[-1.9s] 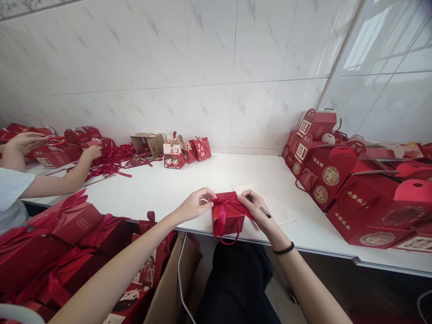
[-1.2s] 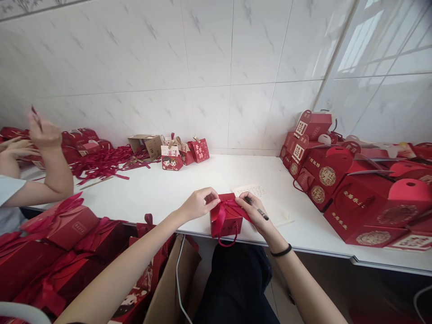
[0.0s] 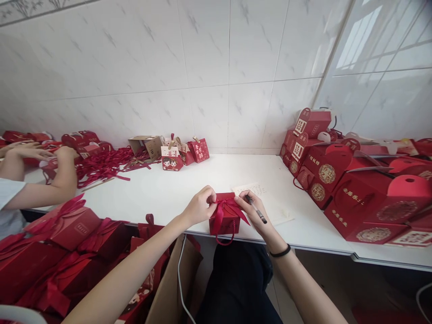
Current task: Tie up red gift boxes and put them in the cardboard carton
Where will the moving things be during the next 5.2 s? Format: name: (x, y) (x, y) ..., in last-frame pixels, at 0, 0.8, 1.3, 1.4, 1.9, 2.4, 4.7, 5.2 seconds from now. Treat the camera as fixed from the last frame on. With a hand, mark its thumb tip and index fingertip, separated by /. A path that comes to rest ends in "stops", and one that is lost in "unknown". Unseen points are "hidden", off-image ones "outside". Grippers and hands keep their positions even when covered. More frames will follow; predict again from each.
clear pen with black grip: (257, 211) (258, 209) (259, 209) (261, 210) (264, 212) (280, 213) hidden (287, 225)
left hand: (212, 203)/(212, 204) (218, 193)/(210, 203) (215, 195)/(207, 207) (215, 196)/(206, 208) (217, 196)/(211, 208) (213, 193)/(211, 197) unknown
right hand: (235, 196)/(241, 201) (236, 195)/(241, 199) (236, 196)/(241, 200) (237, 197)/(242, 200) (241, 199)/(246, 202) (257, 197)/(260, 202) unknown

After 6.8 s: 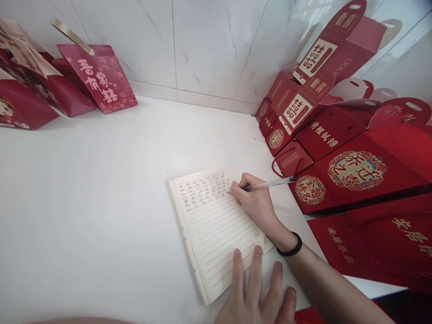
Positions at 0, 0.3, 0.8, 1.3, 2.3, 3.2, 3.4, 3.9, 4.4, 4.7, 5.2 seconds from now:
clear pen with black grip: (263, 185) (265, 185) (274, 180) (278, 178) (269, 176) (253, 200) (266, 229) (246, 220) (251, 223) (249, 224) (255, 219)
cartoon couple gift box with gold loop: (17, 103) (17, 103) (17, 103) (17, 103) outside (196, 185) (206, 192) (201, 195) (202, 191) (202, 192) (204, 189)
left hand: (285, 308)/(291, 288) (285, 307)/(292, 288) (281, 292)/(283, 277) unknown
right hand: (233, 185)/(245, 193) (235, 185)/(247, 193) (242, 177)/(253, 188) (249, 163)/(250, 174) (241, 167)/(243, 178) (230, 137)/(238, 147) (239, 158)/(251, 168) (221, 171)/(232, 176) (223, 178)/(232, 181) (222, 175)/(232, 183) (222, 174)/(235, 179)

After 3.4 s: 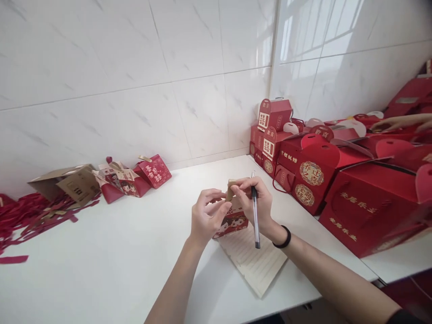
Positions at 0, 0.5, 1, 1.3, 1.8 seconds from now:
left hand: (225, 199)/(219, 193) (223, 198)/(229, 193) (220, 200)/(226, 192) (222, 199)/(226, 191) (222, 198)/(224, 185)
right hand: (233, 187)/(240, 190) (229, 195)/(235, 196) stops

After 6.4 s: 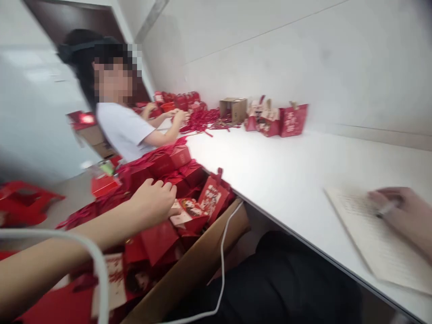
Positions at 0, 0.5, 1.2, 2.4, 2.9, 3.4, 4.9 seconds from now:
clear pen with black grip: (387, 208) outside outside outside outside outside outside
cartoon couple gift box with gold loop: (268, 121) (268, 121) (268, 121) (268, 121) (268, 121) (268, 121) (302, 155)
left hand: (185, 212)/(175, 201) outside outside outside outside unknown
right hand: (363, 186)/(374, 194) outside (431, 203)/outside outside outside outside (425, 174)/(406, 186)

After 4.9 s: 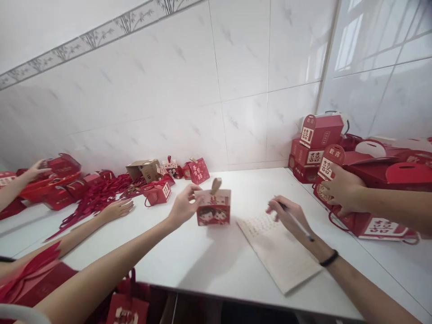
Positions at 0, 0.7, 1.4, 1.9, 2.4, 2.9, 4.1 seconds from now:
clear pen with black grip: (296, 221) (269, 218) (266, 221) (267, 223) (272, 222) stops
cartoon couple gift box with gold loop: (213, 208) (244, 224) (247, 227) stops
left hand: (203, 197)/(199, 193) (246, 191)/(241, 182) (245, 196)/(245, 188) (242, 197)/(248, 195) (241, 204)/(248, 193) stops
right hand: (267, 202)/(267, 209) (250, 201)/(254, 205) (247, 198)/(260, 205) (248, 201)/(260, 205) (249, 202)/(262, 207) stops

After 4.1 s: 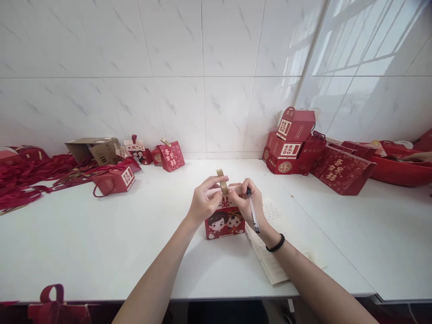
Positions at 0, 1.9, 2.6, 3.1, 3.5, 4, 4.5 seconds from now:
clear pen with black grip: (252, 210) (275, 208) (243, 226) stops
cartoon couple gift box with gold loop: (225, 219) (225, 220) hidden hidden outside outside outside
left hand: (221, 192)/(229, 181) (222, 238)/(216, 217) unknown
right hand: (230, 190)/(244, 194) (249, 191)/(255, 196) (227, 223)/(234, 219) (230, 221)/(234, 216) stops

